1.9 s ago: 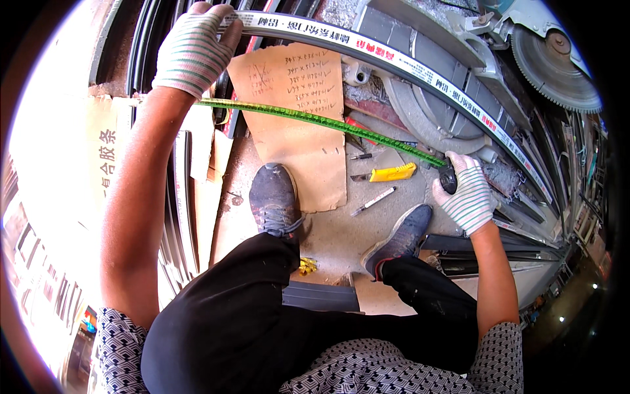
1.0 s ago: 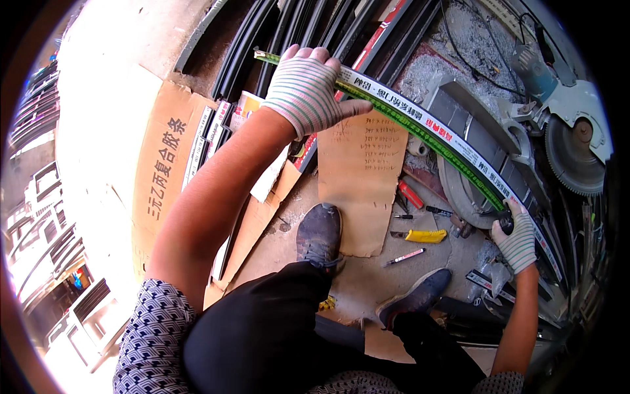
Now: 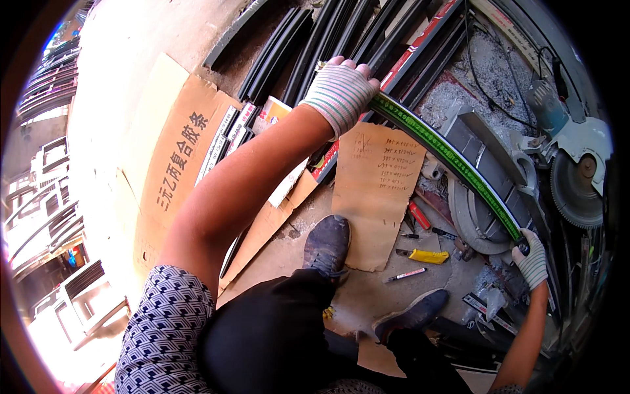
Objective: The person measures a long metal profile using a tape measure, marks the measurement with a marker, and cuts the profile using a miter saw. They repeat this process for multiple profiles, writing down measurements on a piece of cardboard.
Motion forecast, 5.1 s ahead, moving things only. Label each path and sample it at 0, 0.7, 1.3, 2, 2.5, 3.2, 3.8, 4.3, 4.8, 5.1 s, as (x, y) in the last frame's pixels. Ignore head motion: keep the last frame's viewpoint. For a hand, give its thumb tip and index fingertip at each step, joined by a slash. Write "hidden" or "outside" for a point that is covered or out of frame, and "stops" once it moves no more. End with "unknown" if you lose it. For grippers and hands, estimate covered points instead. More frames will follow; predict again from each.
long metal profile with printed white film: (461, 164) (474, 179) (475, 184) (467, 173) (455, 165) (482, 190) (484, 200) (490, 204) (495, 210) (495, 210)
tape measure with green blade: (443, 150) (451, 153) (455, 156) (443, 146) (430, 136) (453, 157) (453, 157) (458, 165) stops
left hand: (362, 104)/(367, 90) (360, 97)/(370, 81) (360, 98)/(373, 80) (334, 87)/(347, 65) (317, 96)/(306, 69) (376, 121)/(402, 98) (455, 216)/(483, 194) (469, 222)/(495, 196) (475, 227)/(500, 203) (475, 227)/(499, 204)
right hand: (519, 250)/(523, 231) (520, 235)/(523, 232) (516, 229)/(521, 229) (515, 229)/(520, 229) (517, 230)/(522, 231) (514, 228)/(520, 226) (512, 224)/(517, 222) stops

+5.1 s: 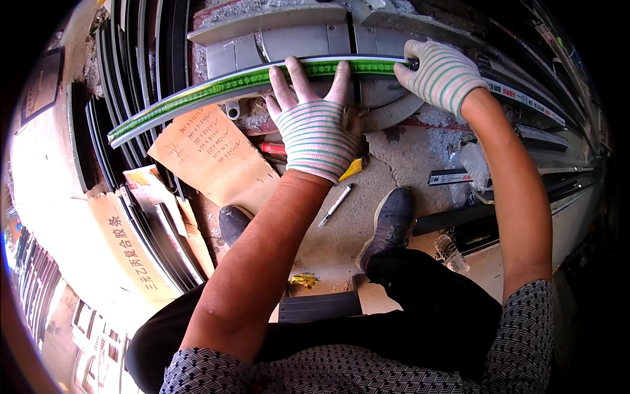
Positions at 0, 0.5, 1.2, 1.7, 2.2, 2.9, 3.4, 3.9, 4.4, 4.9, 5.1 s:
white marker pen: (337, 205) (337, 205) (337, 205) (334, 205) (352, 206) (394, 103) (386, 90) (398, 37) (381, 36) stops
clear marker cap: (324, 222) (324, 222) (324, 222) (323, 220) (341, 226) (358, 116) stops
right hand: (401, 64)/(413, 52) (402, 67)/(418, 56) (399, 157)/(403, 147) (342, 191)/(352, 191) (356, 185)/(359, 188) (410, 89)/(408, 91) (368, 96)/(366, 96) (371, 39)/(366, 38) (350, 48)/(349, 43) stops

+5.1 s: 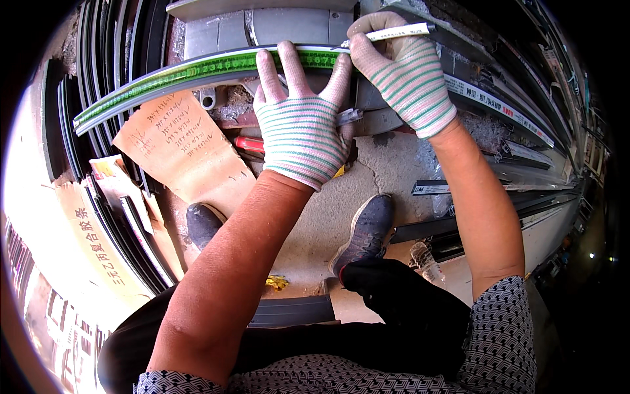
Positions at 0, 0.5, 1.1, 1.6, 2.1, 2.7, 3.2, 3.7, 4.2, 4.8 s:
white marker pen: (390, 33) (388, 34) (387, 34) (385, 34) (384, 35) (383, 35) (383, 34) (433, 75) (418, 108) (416, 113)
clear marker cap: (349, 116) (349, 116) (349, 116) hidden hidden (351, 115) (350, 115) (350, 116) (351, 117) (371, 129)
right hand: (352, 44)/(351, 36) (351, 45)/(351, 37) (350, 47)/(349, 37) (349, 46)/(349, 37) (348, 47)/(348, 38) (347, 43)/(348, 36) (350, 42)/(352, 36) (395, 73)/(392, 65) (380, 105)/(378, 97) (376, 100)/(371, 110)

